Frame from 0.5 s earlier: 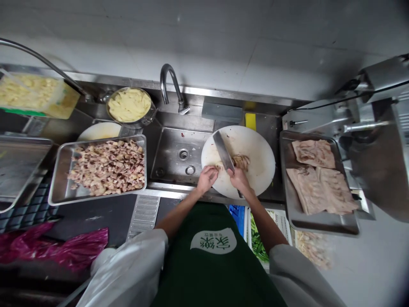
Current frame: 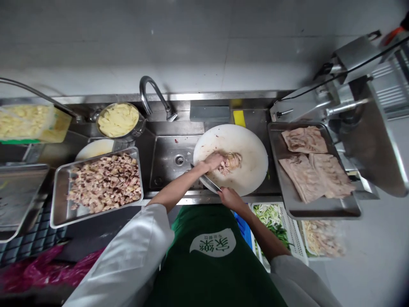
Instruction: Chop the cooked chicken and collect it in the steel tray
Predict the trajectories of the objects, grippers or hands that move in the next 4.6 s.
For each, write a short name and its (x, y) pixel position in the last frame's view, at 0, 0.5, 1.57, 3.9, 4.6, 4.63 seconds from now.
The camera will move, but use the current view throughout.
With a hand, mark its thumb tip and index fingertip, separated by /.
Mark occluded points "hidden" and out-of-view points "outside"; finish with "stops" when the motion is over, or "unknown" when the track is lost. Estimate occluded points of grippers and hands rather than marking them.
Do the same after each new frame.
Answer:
steel cleaver: (213, 183) (228, 172) (237, 161) (212, 179) (216, 179) (215, 179)
cooked chicken portion: (229, 161) (212, 154) (222, 164) (228, 162) (223, 157) (223, 157)
left hand: (222, 158)/(224, 158) (217, 156)/(212, 152) (210, 172)/(218, 172) (228, 160)/(232, 160) (225, 146)/(222, 146) (224, 145)/(221, 145)
right hand: (218, 192)/(220, 194) (233, 185)/(233, 187) (237, 175)/(235, 180) (218, 191)/(219, 195) (223, 192)/(224, 196) (223, 192)/(224, 196)

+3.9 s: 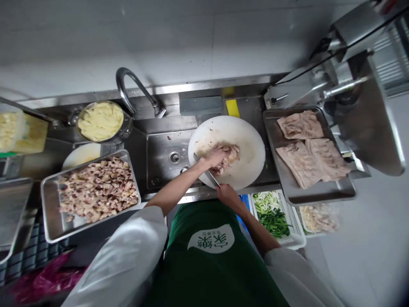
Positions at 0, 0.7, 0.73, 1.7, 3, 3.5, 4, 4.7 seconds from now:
steel cleaver: (210, 175) (213, 175) (213, 175) (221, 178) (211, 151) (220, 155) (218, 158) (215, 155)
cooked chicken portion: (225, 157) (219, 153) (219, 153) (216, 157) (223, 158) (210, 171) (222, 161) (220, 161)
left hand: (225, 154)/(228, 154) (220, 141)/(217, 141) (219, 140)/(216, 140) (198, 174)/(204, 170) (201, 179)/(202, 178) (204, 175)/(212, 171) (210, 176)/(211, 173) (206, 172)/(207, 170)
right hand: (217, 187)/(218, 191) (222, 187)/(223, 191) (222, 188)/(224, 191) (236, 196)/(238, 200) (218, 172)/(219, 175) (225, 172)/(226, 177) (221, 176)/(221, 180) (220, 173)/(220, 177)

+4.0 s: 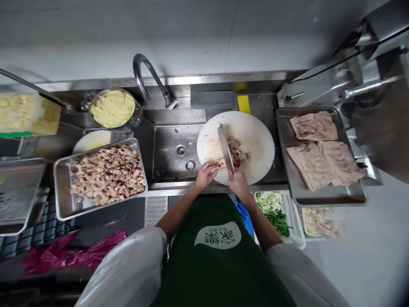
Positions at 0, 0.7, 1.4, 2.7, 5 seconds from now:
steel cleaver: (226, 153) (224, 150) (219, 172) (238, 152) (212, 170)
left hand: (218, 171)/(218, 168) (214, 166)/(215, 165) (227, 152)/(233, 152) (218, 169)/(220, 164) (225, 143)/(224, 135)
right hand: (229, 171)/(228, 176) (228, 169)/(228, 173) (226, 183)/(227, 187) (239, 169)/(238, 175) (222, 186)/(222, 187)

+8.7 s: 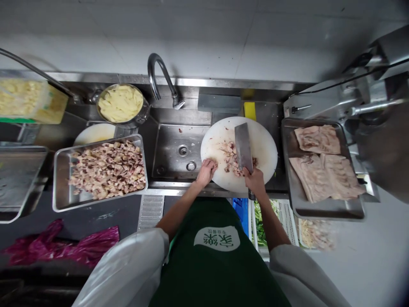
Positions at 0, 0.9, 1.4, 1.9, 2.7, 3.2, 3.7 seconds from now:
steel cleaver: hidden (262, 174) (251, 171) (239, 168) (101, 166) (169, 175) (237, 184)
cooked chicken portion: (235, 159) (250, 161) (251, 159) (239, 154) (105, 173) hidden hidden
left hand: (217, 167)/(217, 167) (252, 172)/(250, 153) (258, 172)/(256, 158) (246, 169)/(244, 154) (92, 170)/(89, 164) (79, 162)/(67, 161) (150, 173)/(155, 164)

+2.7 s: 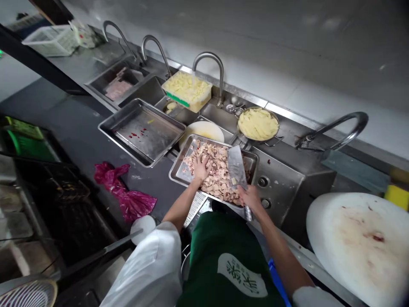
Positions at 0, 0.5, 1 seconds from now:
steel cleaver: (238, 173) (303, 225) outside
left hand: (211, 164)/(209, 157) (205, 152)/(197, 145) (283, 209)/(287, 202)

